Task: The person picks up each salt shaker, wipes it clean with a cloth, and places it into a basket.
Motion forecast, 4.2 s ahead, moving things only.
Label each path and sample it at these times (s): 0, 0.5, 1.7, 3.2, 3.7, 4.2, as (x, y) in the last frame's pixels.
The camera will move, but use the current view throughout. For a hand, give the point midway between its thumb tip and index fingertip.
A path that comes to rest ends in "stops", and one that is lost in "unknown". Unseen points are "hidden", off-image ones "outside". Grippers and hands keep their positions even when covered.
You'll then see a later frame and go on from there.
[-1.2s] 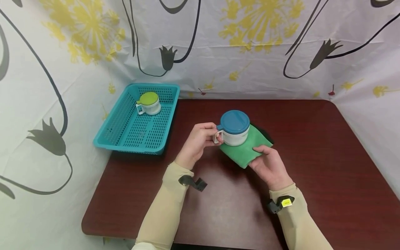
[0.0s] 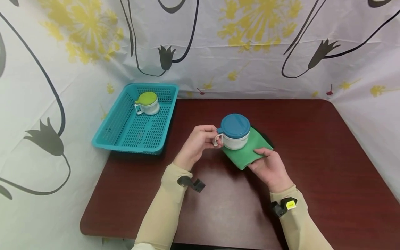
white shaker with blue lid: (235, 132) (234, 134) (206, 119) (157, 105) (156, 117) (156, 117)
green cloth with black trim: (248, 149) (234, 157) (247, 156) hidden (321, 138) hidden
left hand: (222, 136) (220, 137) (193, 125) (146, 108) (147, 118) unknown
right hand: (258, 144) (245, 149) (258, 154) unknown

